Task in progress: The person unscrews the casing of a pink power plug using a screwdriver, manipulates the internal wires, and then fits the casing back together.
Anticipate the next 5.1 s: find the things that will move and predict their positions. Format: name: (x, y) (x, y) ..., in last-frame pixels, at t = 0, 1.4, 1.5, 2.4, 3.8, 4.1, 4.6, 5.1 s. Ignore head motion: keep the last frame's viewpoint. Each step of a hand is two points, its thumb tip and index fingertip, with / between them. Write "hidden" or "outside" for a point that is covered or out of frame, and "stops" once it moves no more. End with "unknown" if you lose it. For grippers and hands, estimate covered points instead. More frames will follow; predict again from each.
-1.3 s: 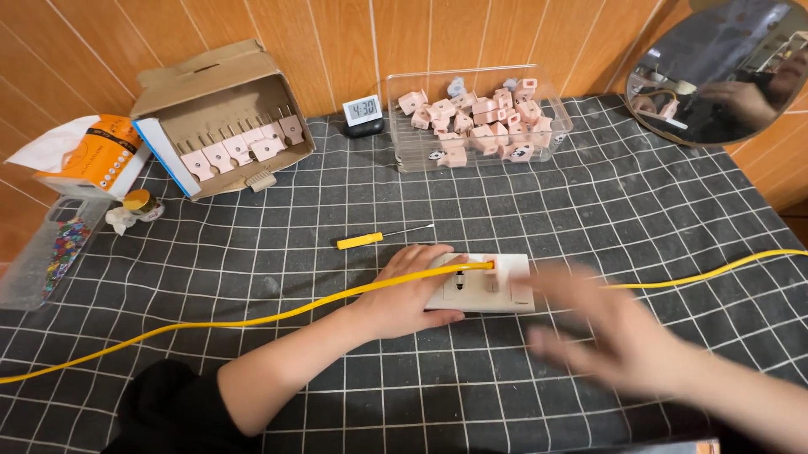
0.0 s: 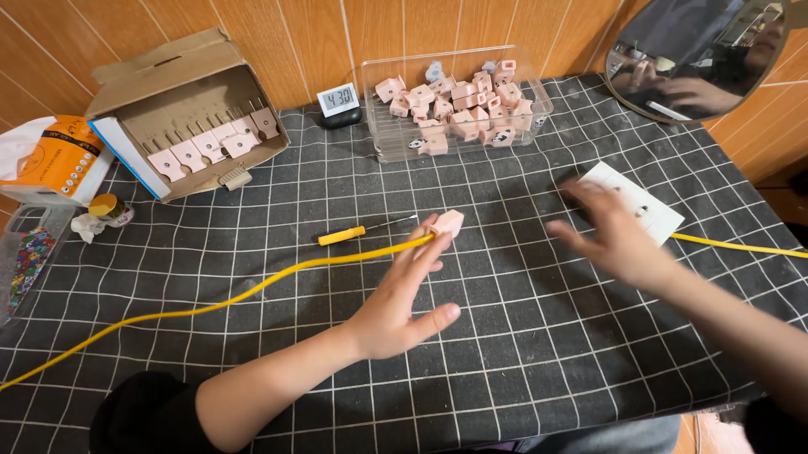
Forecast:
yellow and blue screwdriver: (359, 231) (380, 229) (380, 229) (399, 239) (390, 241) (390, 239) (387, 237) (395, 243)
yellow cable: (234, 300) (307, 306) (306, 307) (216, 335) (199, 343) (198, 343) (200, 340) (203, 338)
pink plug casing: (447, 224) (465, 245) stops
left hand: (458, 308)/(451, 234) (369, 224)/(376, 209) (380, 234)/(380, 211) (391, 244)/(402, 230) (383, 239)/(398, 246) (382, 239)/(397, 244) (378, 240)/(394, 242) (383, 248)/(400, 244)
right hand: (551, 230)/(560, 187) (478, 232)/(449, 220) (478, 234)/(448, 222) (476, 239)/(448, 225) (472, 240)/(451, 228) (472, 239)/(453, 230) (474, 237)/(451, 222) (476, 240)/(449, 221)

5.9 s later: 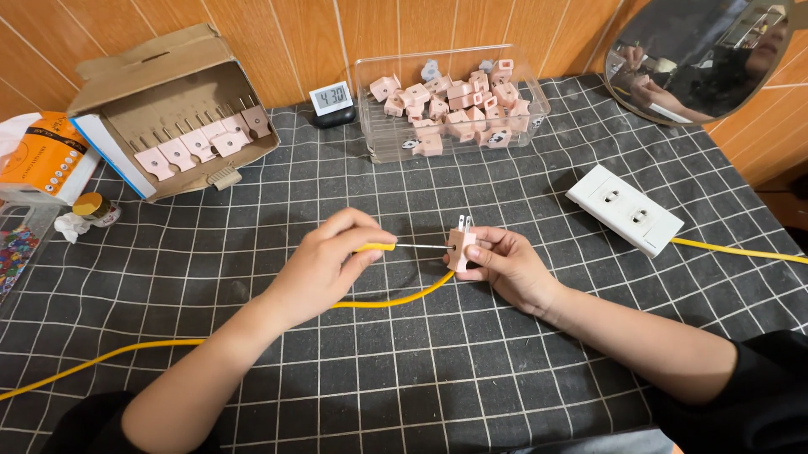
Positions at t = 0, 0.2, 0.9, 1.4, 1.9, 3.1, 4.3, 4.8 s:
yellow cable: (196, 342) (199, 343) (206, 339) (206, 339) (208, 339) stops
left hand: (378, 250)/(393, 240) (376, 239)/(379, 254) (382, 241)/(389, 237) (380, 245)/(384, 245) (377, 241)/(379, 250) (378, 247)/(384, 245) (384, 249)/(393, 242) (382, 250)/(383, 250)

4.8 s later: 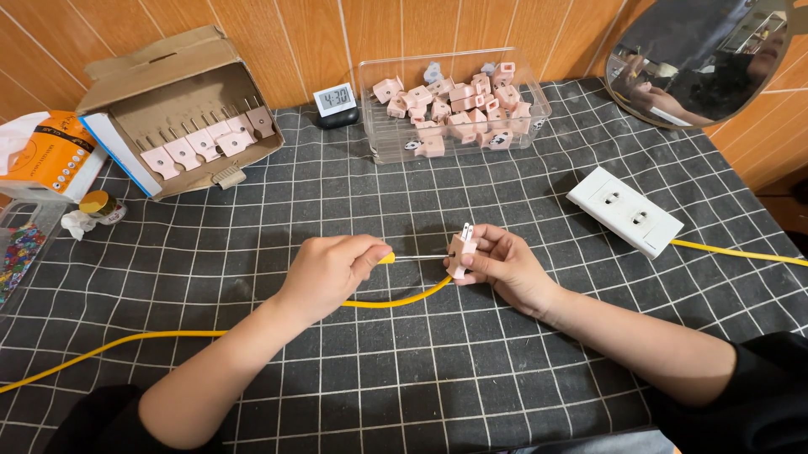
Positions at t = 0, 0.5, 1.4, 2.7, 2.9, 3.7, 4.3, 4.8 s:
yellow and blue screwdriver: (388, 257) (387, 256) (415, 310) (414, 311) (413, 311) (396, 251) (386, 253) (394, 261)
yellow cable: (215, 333) (215, 334) (234, 338) (233, 337) (233, 338) (227, 332) (218, 336) (219, 338)
pink plug casing: (461, 255) (461, 252) (455, 257) (490, 221) stops
left hand: (384, 251)/(386, 251) (381, 245)/(382, 251) (406, 313)/(412, 303) (406, 314)/(410, 302) (406, 314)/(410, 300) (390, 259)/(399, 244) (385, 261)/(406, 256) (387, 255)/(399, 252)
right hand: (458, 258)/(454, 238) (461, 252)/(457, 235) (460, 257)/(445, 240) (470, 247)/(464, 227) (466, 252)/(464, 230) (473, 236)/(466, 226) (471, 244)/(468, 234) (466, 251)/(465, 241)

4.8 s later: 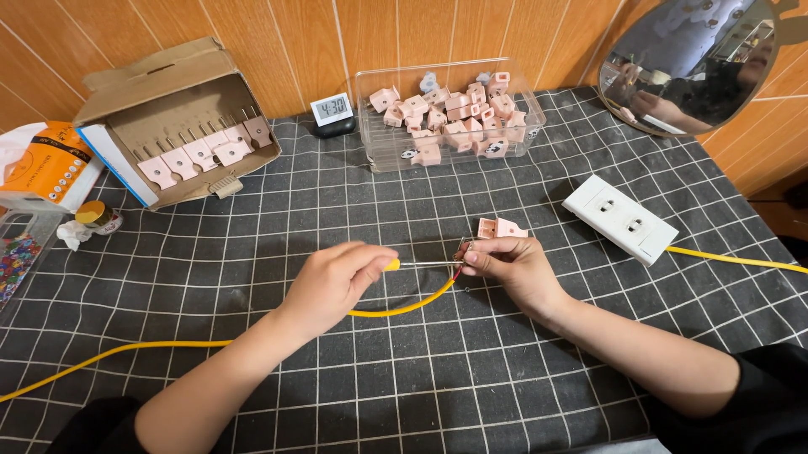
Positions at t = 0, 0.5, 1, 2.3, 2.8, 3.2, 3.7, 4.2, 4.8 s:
yellow and blue screwdriver: (393, 265) (390, 269) (404, 306) (406, 312) (391, 258) (387, 255) (390, 262) stops
yellow cable: (218, 343) (219, 344) (229, 342) (227, 343) (214, 348) (209, 349) stops
left hand: (385, 259)/(397, 256) (385, 260)/(386, 268) (398, 310)/(402, 301) (403, 315)/(405, 298) (389, 263)/(395, 251) (382, 261)/(395, 254) (386, 262)/(395, 256) stops

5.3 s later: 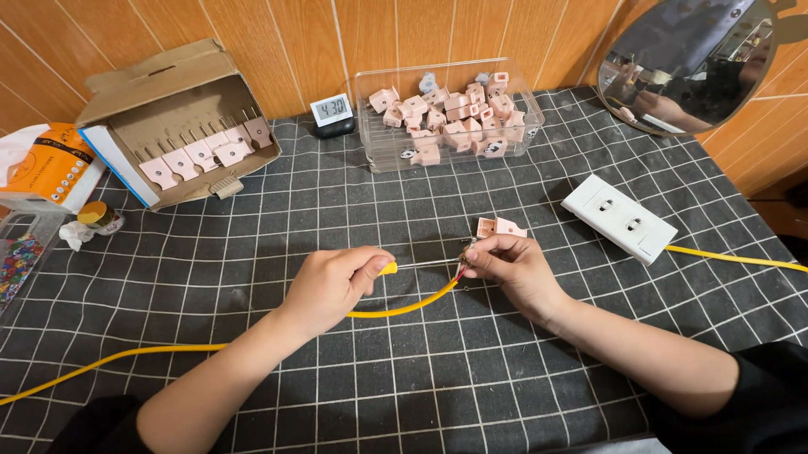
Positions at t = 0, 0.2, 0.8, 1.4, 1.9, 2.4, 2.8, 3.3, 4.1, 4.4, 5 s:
yellow and blue screwdriver: (390, 267) (394, 259) (390, 266) (387, 261) (404, 305) (386, 273) (416, 322) (412, 317) (417, 273) (418, 284) (430, 296)
yellow cable: (215, 347) (215, 344) (218, 345) (222, 343) (232, 343) (233, 323) (225, 273) stops
pink plug casing: (486, 228) (486, 228) (486, 228) (486, 228) (486, 228) (486, 228) (486, 228) (487, 229) (462, 261) (463, 269) (468, 280)
metal plug prong: (467, 253) (468, 252) (468, 252) (467, 252) (463, 249) (483, 233) (464, 262) (437, 302) (450, 257) (453, 265) (459, 279)
left hand: (381, 261)/(390, 263) (387, 266)/(403, 240) (382, 257)/(388, 263) (399, 269)/(391, 257) (397, 308)/(401, 294) (378, 276)/(373, 267) (421, 304)/(441, 288) (420, 301)/(422, 298) (435, 261)/(444, 253) (435, 264)/(443, 258) (441, 276)/(448, 274)
right hand: (466, 253)/(466, 251) (470, 248)/(470, 246) (466, 253)/(469, 251) (469, 250)/(469, 246) (470, 245)/(467, 246) (492, 225)/(481, 225) (445, 300)/(436, 290) (495, 252)/(496, 215) (472, 255)/(442, 248) (444, 278)/(450, 294) (442, 292)/(449, 305)

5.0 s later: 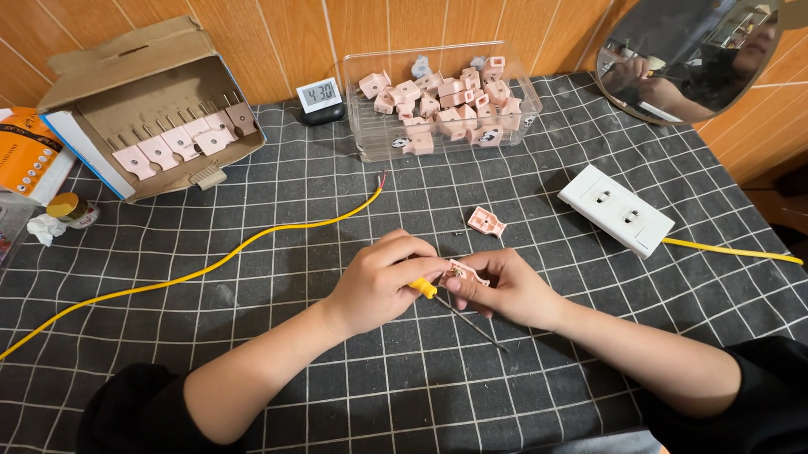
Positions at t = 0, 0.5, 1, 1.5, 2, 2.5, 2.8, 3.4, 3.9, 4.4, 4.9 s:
yellow and blue screwdriver: (428, 290) (429, 288) (425, 234) (425, 247) (419, 246) (420, 247) (417, 246) (414, 246) (410, 242) (420, 239) (432, 252)
pink plug casing: (467, 272) (461, 278) (489, 224) stops
metal plug prong: (457, 271) (454, 273) (488, 218) (486, 216) (486, 216) (480, 220) (489, 212) (483, 218) (481, 222) stops
left hand: (439, 268)/(447, 267) (436, 270)/(443, 265) (423, 245)/(429, 216) (421, 251)/(428, 244) (414, 242)/(417, 244) (420, 245)/(419, 245) (414, 244)/(419, 243) (405, 234)/(409, 242) (400, 226)/(405, 241) (415, 245)/(424, 249) (436, 262)/(442, 262)
right hand: (440, 285)/(447, 298) (443, 280)/(459, 304) (479, 223)/(472, 215) (483, 226)/(478, 208) (482, 228)/(480, 207) (474, 235)/(475, 212) (484, 224)/(482, 205) (479, 231)/(478, 211) (476, 233)/(476, 213) (481, 229)/(480, 212) (473, 235)/(475, 218)

